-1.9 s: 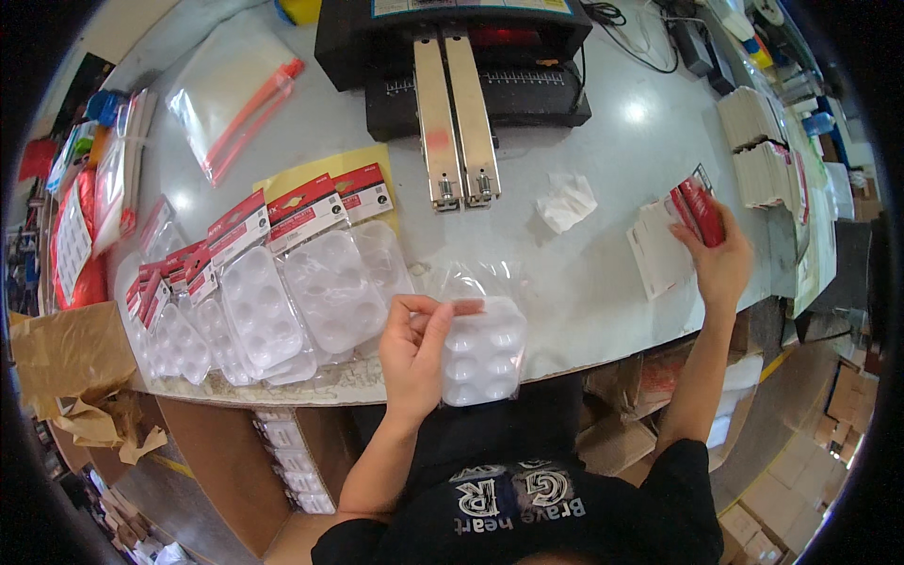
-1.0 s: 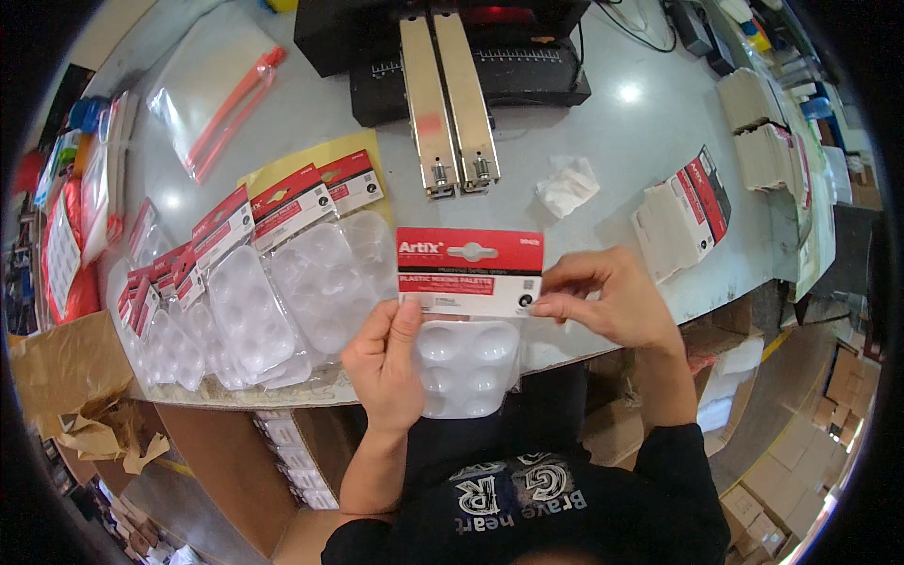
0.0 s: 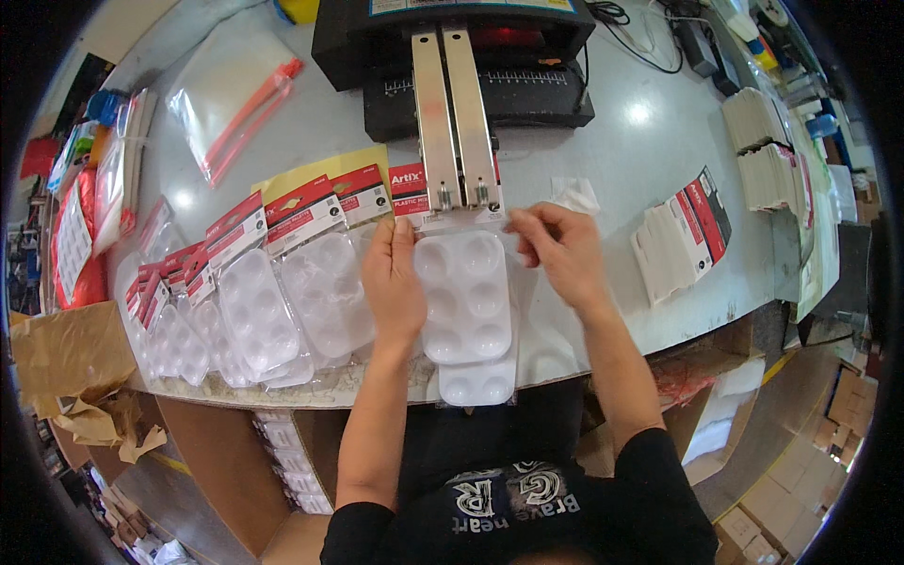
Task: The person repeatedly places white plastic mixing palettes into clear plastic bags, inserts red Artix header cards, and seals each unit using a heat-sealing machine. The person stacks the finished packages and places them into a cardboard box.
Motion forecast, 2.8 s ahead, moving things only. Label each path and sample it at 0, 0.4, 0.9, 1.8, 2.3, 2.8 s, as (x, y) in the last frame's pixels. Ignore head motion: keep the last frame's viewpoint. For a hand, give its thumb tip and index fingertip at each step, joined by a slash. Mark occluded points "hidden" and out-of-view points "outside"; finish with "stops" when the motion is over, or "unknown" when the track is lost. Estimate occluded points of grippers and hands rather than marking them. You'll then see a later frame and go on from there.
bagged white mixing palette: (462, 295) (334, 299) stops
red Artix header card: (424, 191) (331, 212) stops
bagged white mixing palette: (477, 379) (477, 379) (485, 360) (474, 380) (463, 371) (458, 323)
red Artix header card: hidden hidden (697, 209) (493, 296) (462, 278) (447, 232)
left hand: (399, 229)/(417, 241) (377, 297)/(350, 284) (460, 320)/(464, 314) (433, 330)/(438, 325) (403, 312)/(419, 316) (393, 254)/(409, 274)
right hand: (522, 224)/(517, 238) (683, 215)/(715, 190) (673, 218)/(706, 198) (526, 305)/(542, 266) (529, 321)/(532, 327) (505, 253)/(505, 264)

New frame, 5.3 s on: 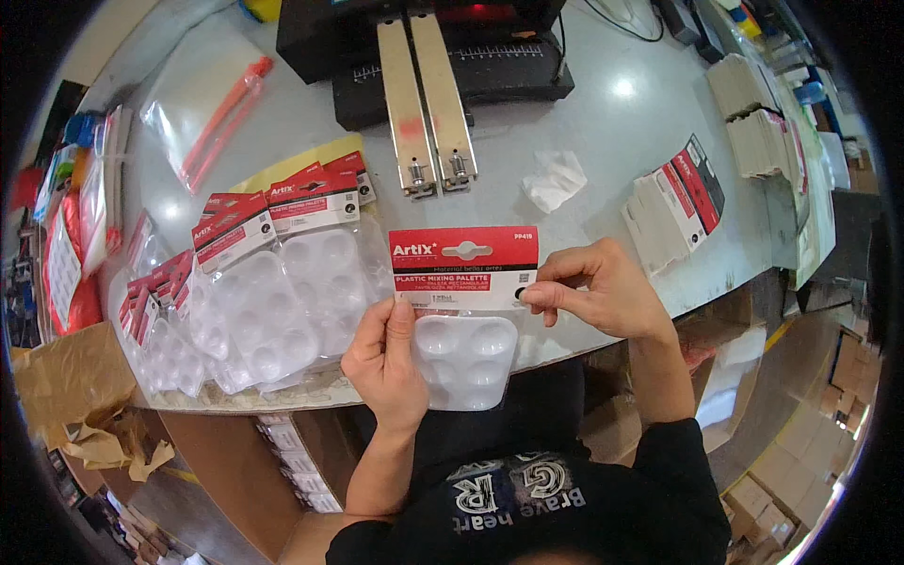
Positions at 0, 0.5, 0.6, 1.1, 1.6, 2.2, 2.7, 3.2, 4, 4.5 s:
bagged white palette with red header: (463, 325) (454, 317) (443, 287) (450, 260) (258, 269) (301, 271) (302, 271) hidden hidden hidden
stack of packaged palettes: hidden hidden hidden hidden (312, 254) (274, 277) (278, 279) (353, 263) (358, 301) (450, 334)
left hand: (403, 305)/(414, 298) (393, 288)/(406, 300) (381, 253)/(395, 266) (387, 219)/(391, 232) (231, 272)/(194, 261) (279, 300)/(241, 270) (221, 287)/(226, 283) (325, 365)/(247, 294) (350, 415)/(322, 333) (431, 432)/(409, 377)
right hand: (526, 296)/(535, 296) (511, 290)/(520, 300) (493, 241)/(495, 255) (496, 197)/(490, 208) (353, 232)/(384, 228) (282, 309)/(299, 256) (288, 310)/(299, 254) (419, 364)/(420, 262) (413, 406)/(401, 306) (490, 441)/(479, 339)

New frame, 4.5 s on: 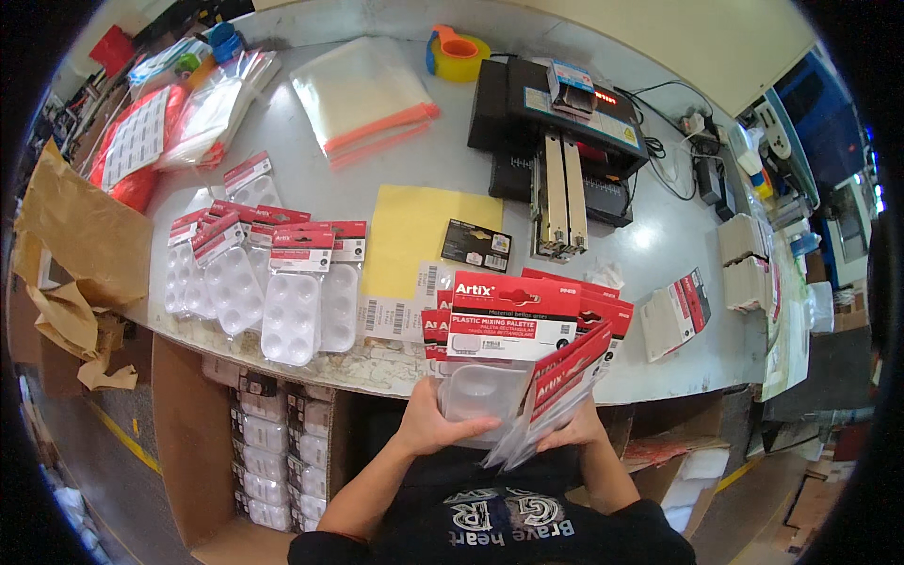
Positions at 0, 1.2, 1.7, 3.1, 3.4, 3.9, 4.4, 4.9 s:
stack of packaged palettes: (516, 360) (416, 361) (522, 394) (603, 362) (596, 355) (584, 346) (577, 336) (591, 334)
packaged palette with black-backed header: (470, 261) (470, 261) (470, 261) (470, 261) (470, 261) (468, 285) (445, 283) (316, 294)
left hand: (492, 425)/(479, 382) (448, 415)/(396, 366) (504, 492)/(509, 413) (584, 412)/(587, 308) (570, 397)/(568, 303) (490, 315)/(444, 277) (421, 301)/(410, 285) (334, 315)/(272, 292)
right hand: (528, 448)/(536, 368) (597, 400)/(607, 364) (557, 434)/(558, 399) (616, 364)/(577, 354) (604, 359)/(568, 350) (586, 365)/(552, 358) (579, 363)/(548, 355) (587, 360)/(558, 351)

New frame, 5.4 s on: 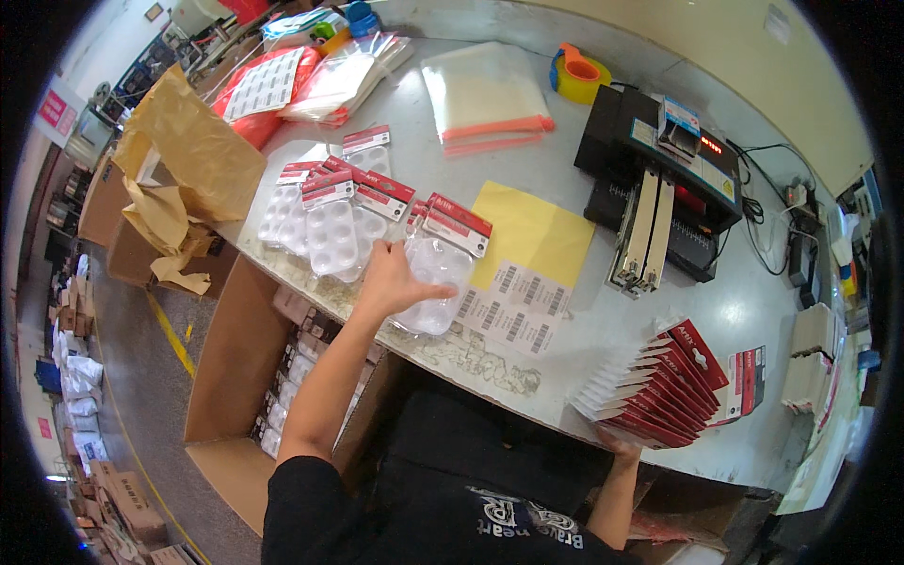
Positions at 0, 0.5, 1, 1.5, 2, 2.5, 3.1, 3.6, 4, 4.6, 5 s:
stack of packaged palettes: (650, 388) (649, 386) (649, 391) (621, 350) (425, 282) (421, 275) (340, 233) (329, 247) (331, 278) (432, 262) (384, 282)
packaged palette with black-backed header: (439, 266) (354, 208) (362, 223) hidden hidden hidden hidden hidden hidden hidden hidden
small bunch of packaged palettes: (421, 264) (342, 218) (350, 227) (434, 389) hidden hidden hidden hidden hidden hidden hidden
left hand: (444, 289)/(398, 231) (378, 222)/(315, 202) (375, 242)/(333, 222) (458, 389)/(477, 336) (408, 337)/(439, 311) (388, 329)/(421, 287) (299, 267)/(316, 231) (313, 284)/(328, 247) (336, 333)/(352, 286) (407, 370)/(435, 321) (415, 339)/(439, 287)
right hand: (636, 413)/(614, 396) (631, 413)/(611, 395) (629, 420)/(612, 401) (563, 432)/(595, 375) (443, 357)/(494, 255) (439, 387)/(475, 249) (320, 280)/(375, 190) (311, 313)/(341, 212) (340, 361)/(363, 240) (450, 362)/(479, 237) (432, 370)/(467, 240)

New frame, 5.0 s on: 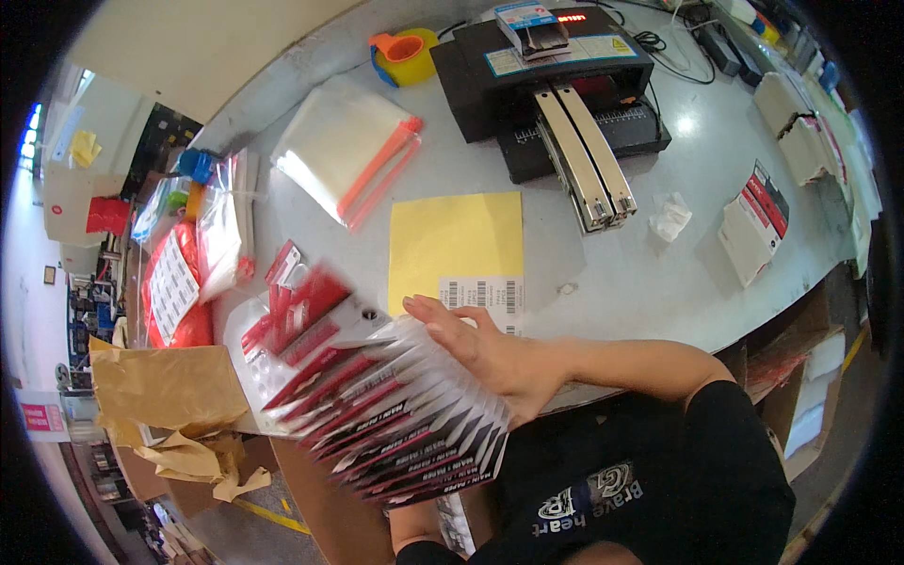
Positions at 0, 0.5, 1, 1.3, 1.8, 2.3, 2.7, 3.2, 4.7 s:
stack of packaged palettes: (393, 395) (398, 359) (458, 435) (453, 458) (429, 467) (431, 469) (428, 485) (426, 503) (423, 504)
left hand: (458, 411)/(441, 350) (447, 404)/(427, 347) (490, 459)/(462, 404) (491, 463)/(461, 407) (480, 465)/(452, 409) (481, 453)/(453, 395) (488, 448)/(460, 390) (488, 453)/(461, 397) (482, 492)/(455, 443)
right hand: (491, 435)/(428, 319) (484, 420)/(443, 315) (535, 470)/(520, 391) (535, 508)/(527, 438) (529, 544)/(509, 538) (522, 538)/(524, 529) (526, 541)/(509, 525) (529, 551)/(503, 532) (432, 472)/(444, 470)

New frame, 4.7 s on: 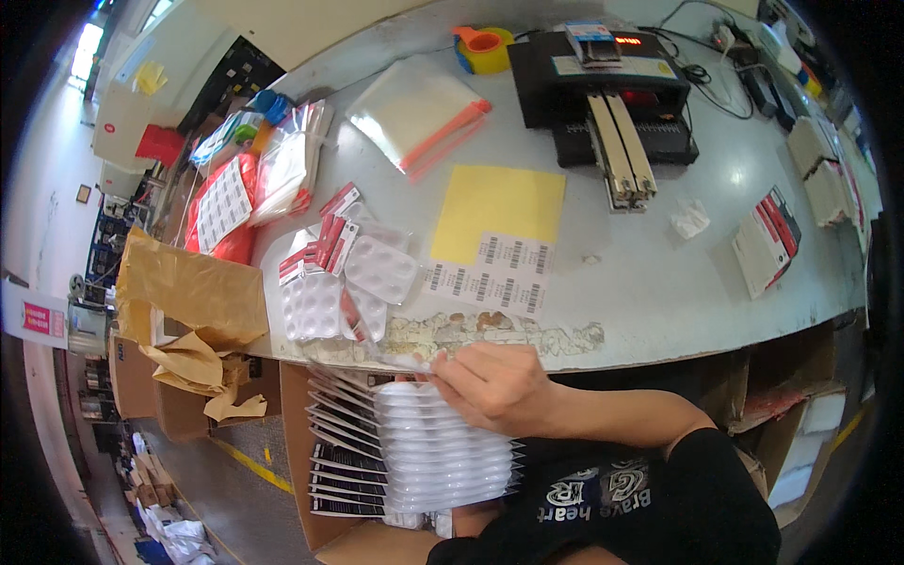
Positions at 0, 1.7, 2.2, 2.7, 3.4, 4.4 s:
stack of packaged palettes: (417, 445) (433, 403) (439, 384) (576, 412) (565, 402) (550, 397)
packaged palette with red header: (395, 356) (364, 299) stops
large clear plastic bag: hidden (447, 148) (497, 235) (555, 299) (534, 285) (530, 285)
left hand: (478, 442)/(462, 392) (448, 427)/(436, 390) (473, 469)/(459, 409) (563, 483)/(523, 392) (568, 459)/(520, 380) (565, 446)/(524, 388)
right hand: (445, 379)/(457, 377) (474, 156)/(478, 154) (522, 255)/(522, 250) (573, 330)/(573, 325) (576, 332)/(577, 329) (541, 390)/(534, 375)

